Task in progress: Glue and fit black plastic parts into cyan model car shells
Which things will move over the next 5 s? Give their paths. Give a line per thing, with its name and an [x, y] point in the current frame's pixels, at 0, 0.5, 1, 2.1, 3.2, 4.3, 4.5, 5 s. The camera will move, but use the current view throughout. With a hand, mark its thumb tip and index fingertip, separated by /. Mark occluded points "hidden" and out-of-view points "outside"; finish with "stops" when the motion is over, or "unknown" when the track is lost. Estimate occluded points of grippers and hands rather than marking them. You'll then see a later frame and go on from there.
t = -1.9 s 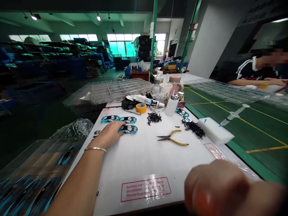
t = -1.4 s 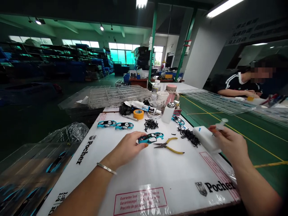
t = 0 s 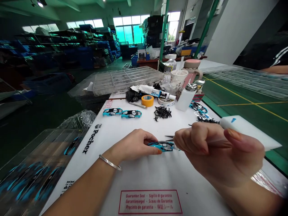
cyan and black model car shell: [161, 146] [161, 146] [160, 145] [161, 145] [162, 146] [168, 144] [173, 144] [180, 147]
glue syringe with blue tip: [215, 143] [210, 142] [208, 143] [207, 143] [203, 147] [261, 119] [261, 123] [270, 131]
left hand: [163, 153]/[161, 148] [163, 152]/[161, 148] [163, 153]/[161, 148] [163, 153]/[161, 148] [163, 153]/[161, 148] [152, 143]/[166, 136] [152, 140]/[169, 136] [162, 142]/[174, 142]
right hand: [234, 129]/[212, 154] [222, 129]/[207, 152] [220, 131]/[206, 154] [219, 129]/[207, 154] [215, 138]/[204, 158] unknown

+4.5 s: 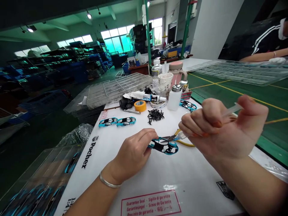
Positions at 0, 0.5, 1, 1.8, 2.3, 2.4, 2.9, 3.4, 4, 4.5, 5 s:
cyan and black model car shell: [163, 146] [169, 147] [171, 148] [170, 147] [169, 146] [168, 146] [168, 145] [168, 146] [164, 143] [150, 130] [148, 125]
glue syringe with blue tip: [216, 118] [224, 124] [222, 126] [222, 125] [222, 125] [221, 125] [220, 126] [220, 124] [246, 116] outside [258, 113]
left hand: [145, 145]/[159, 138] [153, 145]/[163, 143] [154, 146]/[164, 145] [154, 146]/[164, 143] [152, 144]/[162, 142] [152, 144]/[162, 142] [152, 145]/[161, 141] [152, 145]/[162, 141] [148, 143]/[159, 139] [146, 136]/[141, 122] [146, 135]/[138, 121]
right hand: [252, 93]/[221, 125] [241, 104]/[221, 132] [235, 106]/[218, 133] stops

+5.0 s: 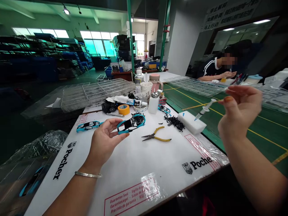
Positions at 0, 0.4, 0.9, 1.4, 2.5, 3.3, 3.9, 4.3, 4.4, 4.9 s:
cyan and black model car shell: [131, 124] [129, 124] [126, 123] [125, 120] [128, 128] [130, 131] stops
small black plastic part: [161, 123] [161, 124] [145, 115] [130, 123] hidden hidden hidden hidden hidden hidden
left hand: [130, 132]/[122, 121] [126, 131]/[119, 120] [123, 132]/[117, 120] [125, 129]/[115, 120] [132, 133]/[122, 123] [132, 134]/[124, 124] [131, 130]/[124, 124] [133, 132]/[125, 124] [133, 135]/[125, 123] [134, 134]/[125, 121]
right hand: [218, 100]/[226, 92] [162, 121]/[163, 122] [149, 116]/[145, 116] [134, 123]/[137, 121] [136, 128]/[135, 128] [137, 131]/[135, 134] [136, 130]/[133, 134] [137, 131]/[135, 134] stops

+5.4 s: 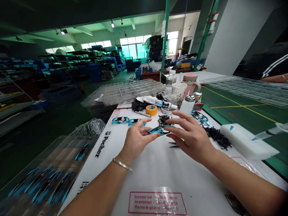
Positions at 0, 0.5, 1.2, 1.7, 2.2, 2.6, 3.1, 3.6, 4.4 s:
right hand: [170, 132]/[165, 130] [176, 133]/[169, 136] [173, 129]/[171, 119] [167, 131]/[165, 121] [168, 132]/[167, 121] [168, 133]/[168, 121] [169, 133]/[166, 121] [171, 130]/[166, 122] [171, 129]/[165, 124]

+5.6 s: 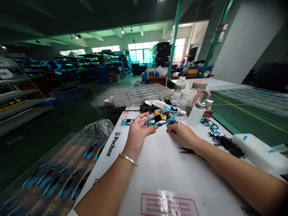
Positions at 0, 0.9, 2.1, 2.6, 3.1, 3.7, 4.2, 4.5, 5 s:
cyan and black model car shell: [161, 118] [165, 121] [174, 125] [174, 126] [172, 125] [172, 126] [173, 125] [173, 126] [170, 125]
left hand: [160, 126]/[150, 113] [161, 126]/[152, 116] [170, 134]/[160, 119] [172, 136]/[162, 119] [170, 134]/[159, 119] [171, 135]/[161, 120] [172, 134]/[162, 121] [171, 134]/[162, 121] [170, 131]/[159, 121]
right hand: [174, 132]/[170, 134] [172, 129]/[170, 128] [172, 131]/[171, 136] [174, 132]/[173, 136] [170, 135]/[169, 138] stops

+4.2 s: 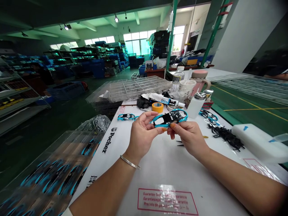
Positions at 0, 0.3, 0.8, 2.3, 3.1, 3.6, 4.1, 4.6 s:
cyan and black model car shell: [170, 118] [169, 118] [167, 118] [167, 121] [166, 124] [166, 124] [164, 125] [163, 125]
left hand: [168, 128]/[158, 114] [168, 128]/[157, 114] [166, 125]/[155, 114] [163, 120]/[157, 111] [169, 126]/[161, 113] [169, 126]/[161, 113] [165, 123]/[159, 114] [162, 121]/[157, 114]
right hand: [170, 124]/[168, 132] [170, 124]/[167, 132] [168, 125]/[167, 131] [170, 126]/[170, 116] [167, 129]/[165, 122] [166, 130]/[165, 122] [164, 132]/[162, 120] [164, 133]/[162, 119]

